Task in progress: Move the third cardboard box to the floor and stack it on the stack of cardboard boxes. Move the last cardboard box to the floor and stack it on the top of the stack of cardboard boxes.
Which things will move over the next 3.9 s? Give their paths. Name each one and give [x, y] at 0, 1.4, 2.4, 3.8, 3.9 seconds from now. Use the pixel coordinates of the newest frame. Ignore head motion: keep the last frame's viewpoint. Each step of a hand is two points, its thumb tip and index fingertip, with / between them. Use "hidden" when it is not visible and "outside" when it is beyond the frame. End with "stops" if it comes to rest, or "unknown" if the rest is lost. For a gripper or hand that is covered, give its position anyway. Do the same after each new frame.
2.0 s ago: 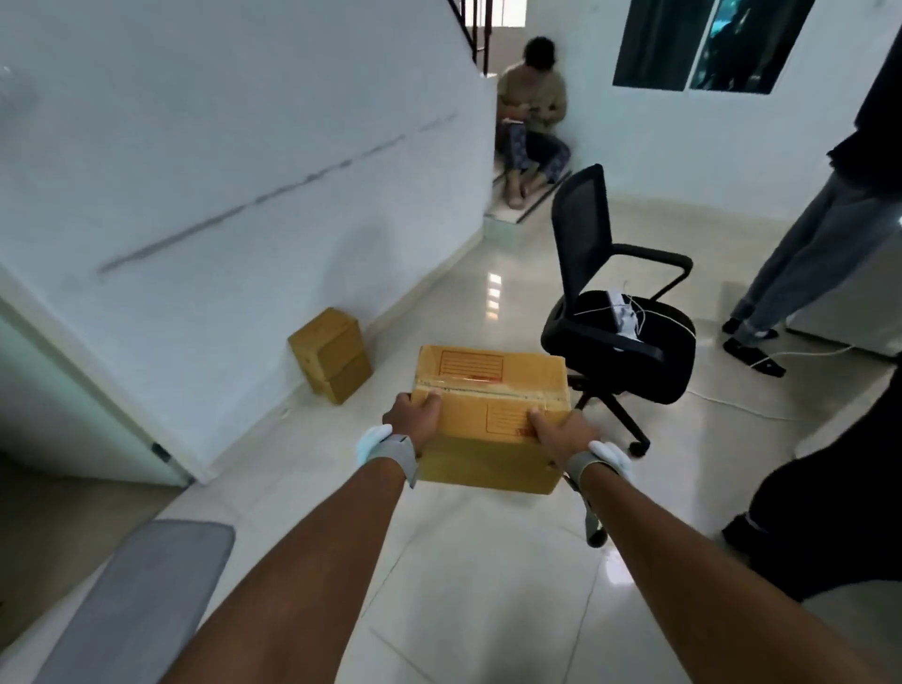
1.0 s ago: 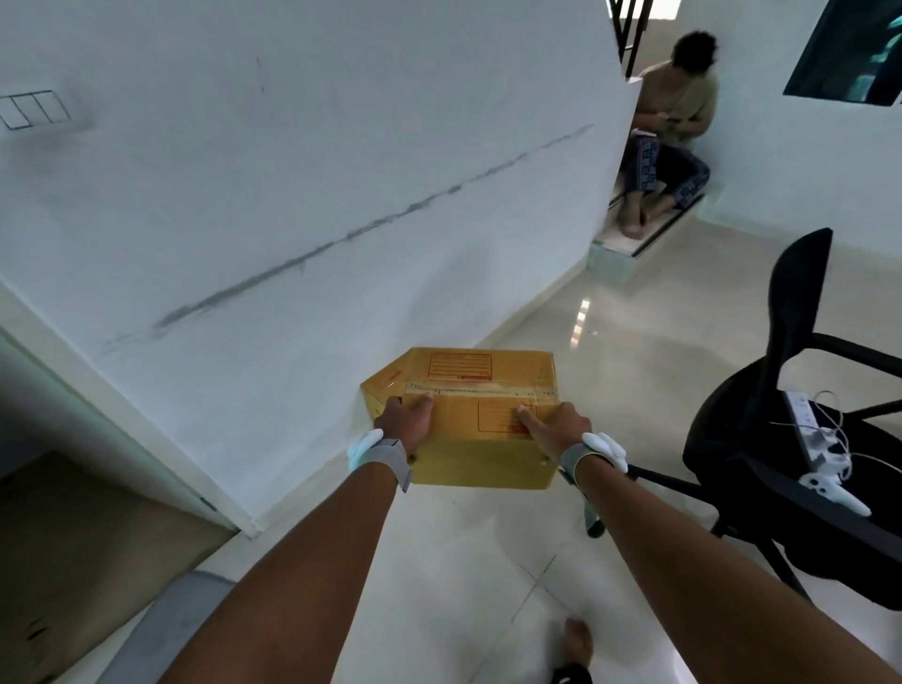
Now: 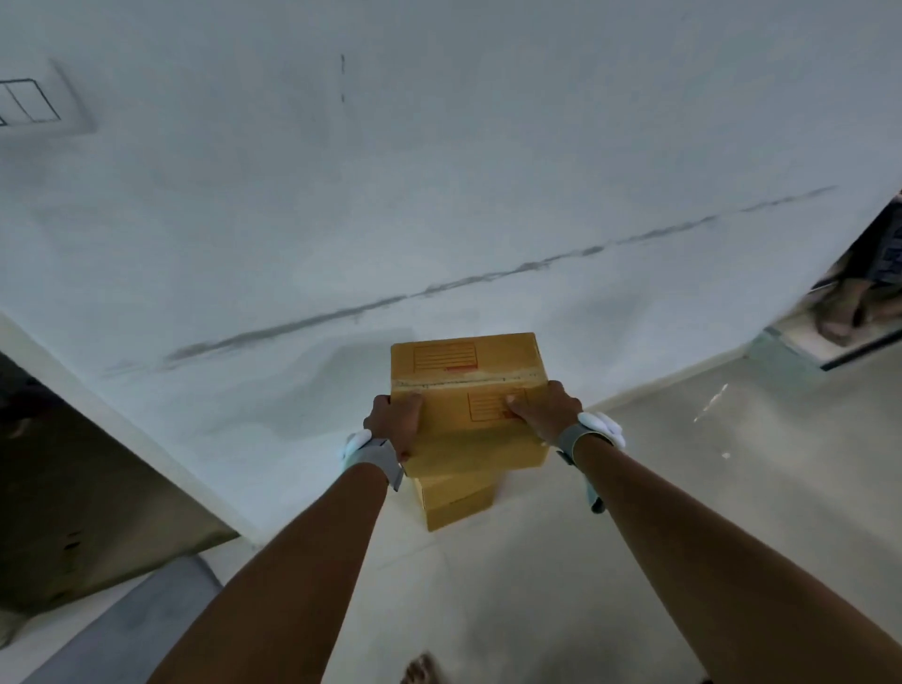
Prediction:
cardboard box with red print: [469, 402] [447, 438] [448, 448] [466, 446] [466, 446]
left hand: [419, 391]/[401, 402] [426, 414]/[411, 427] [422, 429]/[401, 439] [449, 369]/[431, 371] [457, 378]/[438, 379]
right hand: [504, 395]/[537, 394] [484, 404]/[489, 398] [482, 416]/[493, 409] [505, 397]/[539, 413] [514, 410]/[549, 429]

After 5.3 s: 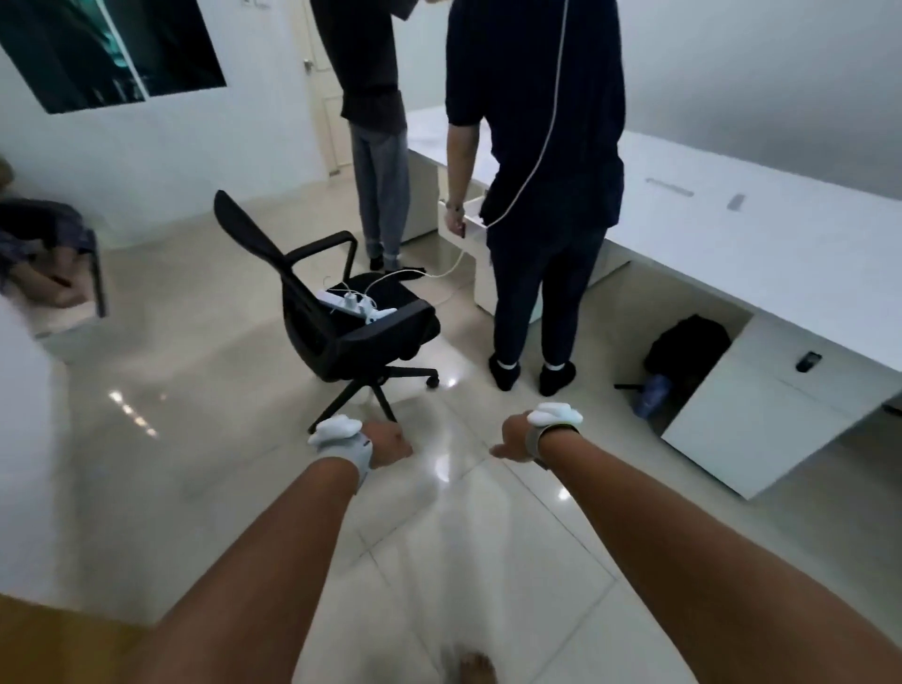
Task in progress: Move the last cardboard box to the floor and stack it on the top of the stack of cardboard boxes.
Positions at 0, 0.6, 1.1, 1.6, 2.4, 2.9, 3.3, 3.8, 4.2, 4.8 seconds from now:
left hand: [419, 448]/[403, 445] [739, 460]/[706, 450] outside outside outside outside outside outside outside outside
right hand: [497, 449]/[531, 450] [820, 494]/[870, 519] outside outside outside outside outside outside outside outside

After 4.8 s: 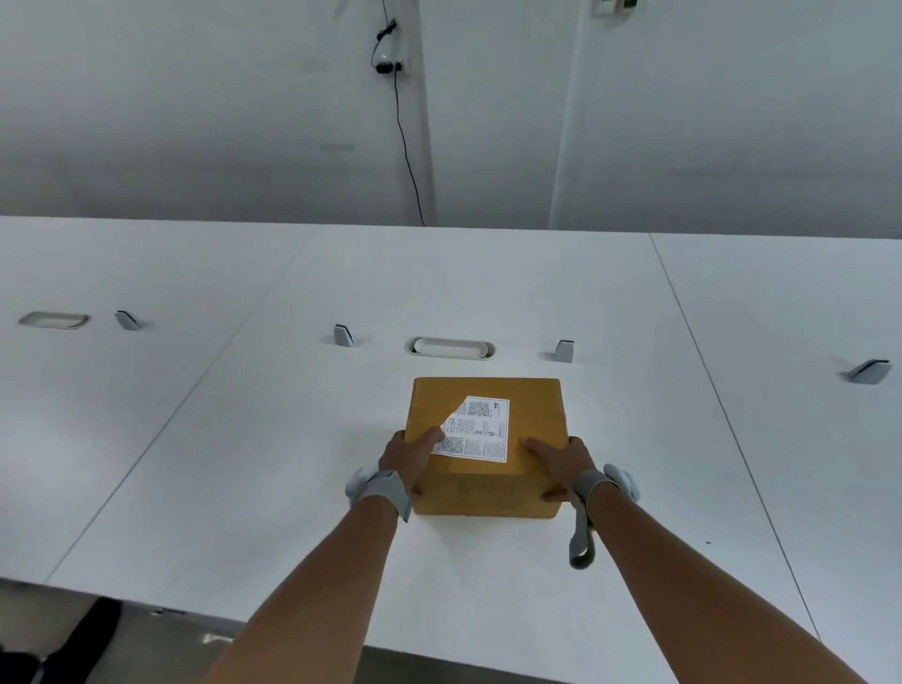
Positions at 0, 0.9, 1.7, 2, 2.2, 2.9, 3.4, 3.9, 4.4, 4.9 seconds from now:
cardboard box with white label: [486, 444] [397, 480] outside outside outside hidden hidden hidden hidden hidden
left hand: [444, 429]/[421, 437] [297, 489]/[289, 487] outside outside unknown
right hand: [520, 440]/[553, 446] [400, 504]/[459, 508] outside outside outside unknown

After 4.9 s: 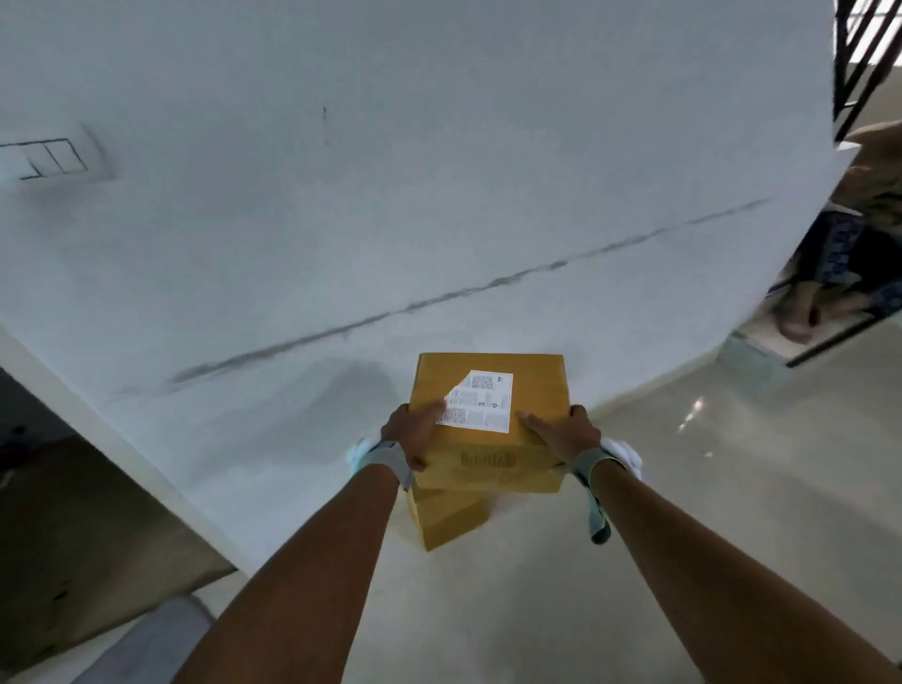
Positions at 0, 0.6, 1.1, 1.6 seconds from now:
cardboard box with white label: [489, 420] [442, 361] [424, 370] [435, 383]
left hand: [445, 396]/[424, 412] [406, 362]/[389, 380] [396, 375]/[384, 393] [411, 388]/[397, 406]
right hand: [520, 412]/[560, 416] [466, 350]/[491, 346] [450, 364]/[471, 355] [458, 376]/[477, 367]

